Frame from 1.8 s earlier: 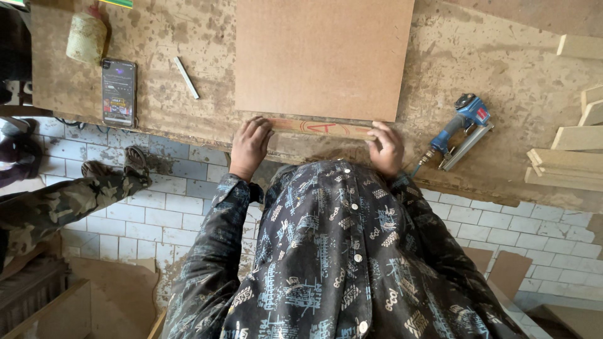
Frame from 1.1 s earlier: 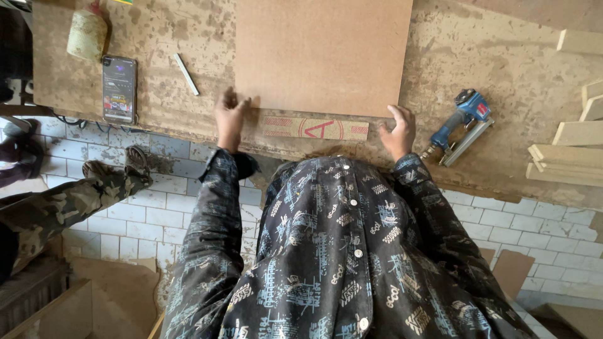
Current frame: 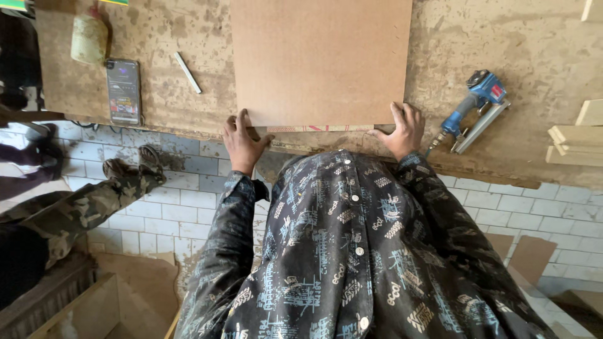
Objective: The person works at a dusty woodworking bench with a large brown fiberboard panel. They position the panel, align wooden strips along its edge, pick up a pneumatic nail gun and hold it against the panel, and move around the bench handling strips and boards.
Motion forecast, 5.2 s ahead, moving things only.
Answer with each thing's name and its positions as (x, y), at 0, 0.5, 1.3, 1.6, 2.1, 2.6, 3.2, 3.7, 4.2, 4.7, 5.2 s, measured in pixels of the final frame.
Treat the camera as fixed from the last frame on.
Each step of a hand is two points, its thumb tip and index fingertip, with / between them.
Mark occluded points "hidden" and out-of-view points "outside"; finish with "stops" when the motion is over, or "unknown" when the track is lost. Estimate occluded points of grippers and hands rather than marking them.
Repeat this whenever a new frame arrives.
brown fiberboard panel: (320, 58) (338, 39) (337, 31) (338, 24) (348, 5) (348, 5) (348, 5) (346, 4) (349, 6) (376, 15) (387, 33)
blue pneumatic nail gun: (474, 108) (474, 108) (474, 108) (474, 108) (492, 100) (349, 100) (377, 102) (468, 102) (490, 122) stops
plain wooden strip: (579, 136) (579, 136) (579, 136) (579, 136) (579, 136) (579, 136) (579, 136) (579, 136) (579, 136) (579, 136) outside
left hand: (272, 138)/(243, 111) (272, 101)/(254, 78) (273, 98)/(250, 78) (275, 97)/(249, 75) (326, 120)/(322, 95) (323, 117)/(322, 95) (322, 118)/(322, 97) (274, 68)/(254, 52) (268, 61)/(267, 83) (364, 112)/(362, 115) (351, 122)/(348, 116)
right hand: (372, 132)/(395, 104) (379, 108)/(407, 85) (379, 109)/(399, 89) (389, 109)/(415, 88) (461, 113)/(494, 107) (354, 123)/(365, 117) (380, 126)/(378, 116) (446, 115)/(479, 94) (379, 109)/(403, 95) (528, 138)/(541, 112) (595, 111)/(589, 99)

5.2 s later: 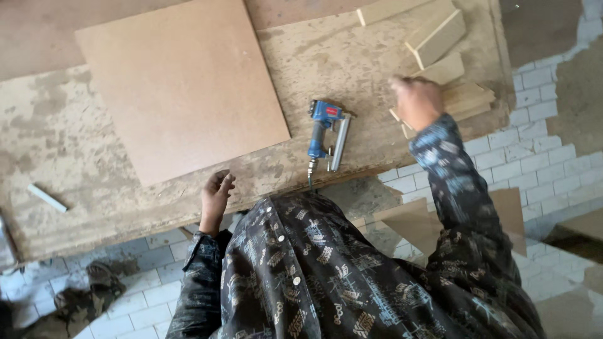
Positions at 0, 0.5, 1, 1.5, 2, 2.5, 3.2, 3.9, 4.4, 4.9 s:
brown fiberboard panel: (184, 85) (184, 85) (184, 85) (184, 85) (184, 85) (184, 85) (184, 85) (197, 116) (195, 125) (199, 121)
plain wooden strip: (443, 96) (235, 147) (216, 168) (222, 172) (229, 173) (229, 176) (223, 184) (213, 186) stops
left hand: (231, 177)/(230, 172) (174, 177)/(183, 162) (181, 190)/(179, 183) (196, 199)/(186, 185) (198, 199)/(198, 186) (196, 190)/(195, 185) (200, 203)/(199, 200) (157, 162)/(144, 158) (184, 197)/(151, 180) (185, 197)/(162, 188)
right hand: (399, 90)/(388, 82) (290, 110)/(290, 94) (274, 150)/(273, 146) (272, 166)/(274, 142) (280, 166)/(277, 154) (283, 160)/(280, 153) (281, 173)/(280, 166) (283, 132)/(289, 111) (287, 168)/(292, 141) (289, 164)/(292, 146)

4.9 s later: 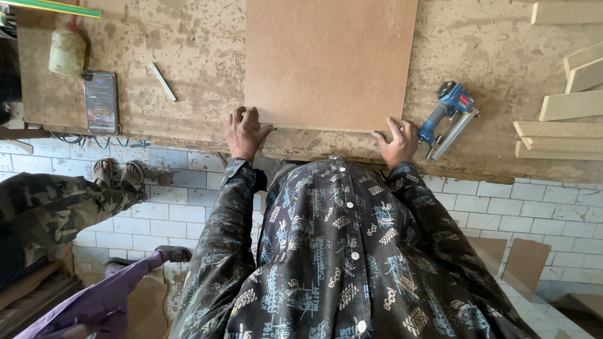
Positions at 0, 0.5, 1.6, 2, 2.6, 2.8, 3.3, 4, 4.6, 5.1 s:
brown fiberboard panel: (328, 60) (330, 56) (338, 50) (338, 50) (332, 44) (331, 40) (287, 41) (287, 23) (302, 45) (302, 45)
blue pneumatic nail gun: (447, 117) (447, 117) (333, 118) (355, 125) (420, 115) (448, 105) (447, 116) stops
plain wooden strip: (562, 129) (562, 129) (562, 129) (562, 129) (562, 129) (562, 129) (562, 129) (575, 123) (335, 120) (318, 131)
left hand: (270, 130)/(254, 112) (272, 127)/(253, 113) (283, 128)/(258, 108) (284, 129)/(260, 110) (262, 102)/(247, 85) (258, 59)/(241, 58) (254, 118)/(257, 130) (325, 113)/(329, 118) (269, 130)/(283, 125) (276, 153)/(281, 135)
right hand: (376, 136)/(390, 120) (375, 132)/(388, 118) (341, 139)/(343, 129) (360, 146)/(366, 137) (413, 130)/(428, 115) (422, 127)/(440, 112) (367, 115)/(386, 86) (514, 107)/(513, 97) (384, 99)/(385, 93) (363, 133)/(369, 119)

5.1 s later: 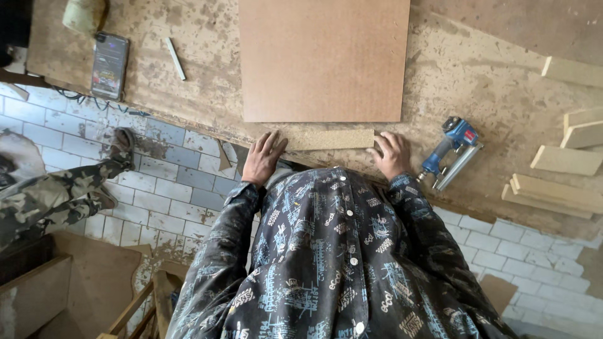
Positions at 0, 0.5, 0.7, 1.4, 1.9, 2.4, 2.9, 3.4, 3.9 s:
brown fiberboard panel: (323, 57) (321, 57) (321, 56) (322, 55) (320, 54) (320, 54) (320, 54) (320, 54) (321, 29)
blue pneumatic nail gun: (451, 151) (451, 151) (451, 151) (451, 151) (457, 145) (419, 141) (341, 127) (368, 132) (447, 120)
plain wooden strip: (324, 140) (323, 127) (323, 127) hidden hidden hidden hidden hidden hidden
left hand: (278, 153)/(286, 137) (279, 134)/(254, 105) (276, 133)/(256, 105) (273, 126)/(256, 105) (285, 130)/(267, 105) (312, 126)/(307, 103) (312, 127)/(307, 103) (311, 127)/(307, 104) (279, 108)/(262, 90)
right hand: (368, 149)/(376, 137) (375, 136)/(397, 111) (374, 131)/(396, 111) (375, 124)/(396, 110) (418, 141)/(450, 131) (400, 151)/(416, 144) (339, 146)/(352, 145) (364, 146)/(378, 146) (408, 123)/(434, 112)

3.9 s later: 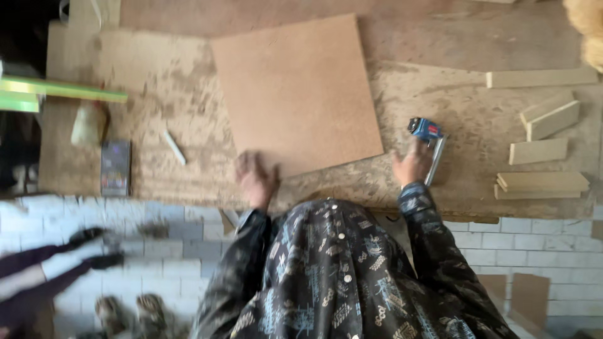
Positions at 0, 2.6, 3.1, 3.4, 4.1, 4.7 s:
brown fiberboard panel: (298, 96) outside outside outside outside hidden
brown fiberboard panel: hidden hidden outside (301, 132) (310, 130) (308, 117)
blue pneumatic nail gun: (426, 143) (438, 155) stops
plain wooden strip: (544, 180) (544, 180) (544, 180) (544, 180) (559, 186) (547, 146)
left hand: (276, 167)/(257, 155) (275, 173)/(265, 167) (268, 164)/(268, 151) (283, 179)/(284, 174) (276, 185)/(281, 189) (268, 164)/(275, 164)

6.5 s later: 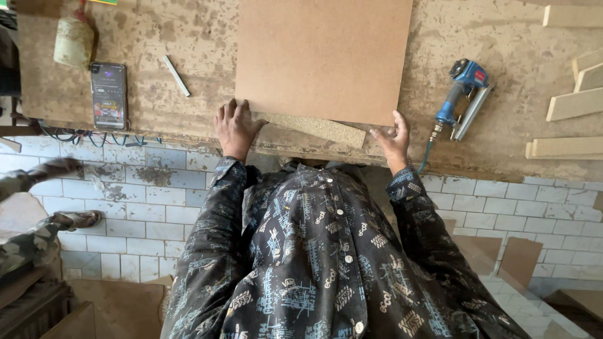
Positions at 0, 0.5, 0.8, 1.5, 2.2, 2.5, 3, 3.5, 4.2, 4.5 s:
brown fiberboard panel: (321, 57) (325, 59) (325, 58) (321, 58) (320, 46) (320, 46) (320, 46) (320, 46) (320, 46) (323, 33)
blue pneumatic nail gun: (463, 96) (463, 96) (463, 96) (463, 96) (463, 96) (473, 87) (394, 125) (345, 124) (401, 108) (454, 100)
left hand: (264, 124)/(244, 102) (266, 123)/(244, 105) (267, 123)/(246, 106) (266, 119)/(246, 111) (268, 122)/(240, 100) (307, 130)/(300, 105) (314, 121)/(310, 99) (315, 123)/(312, 100) (303, 114)/(292, 93) (248, 78)/(226, 67)
right hand: (370, 132)/(393, 110) (364, 137)/(391, 117) (368, 129)/(395, 113) (370, 130)/(392, 115) (408, 122)/(432, 114) (447, 113)/(483, 96) (393, 139)/(394, 127) (349, 136)/(354, 133) (395, 124)/(406, 120) (409, 116)/(434, 105)

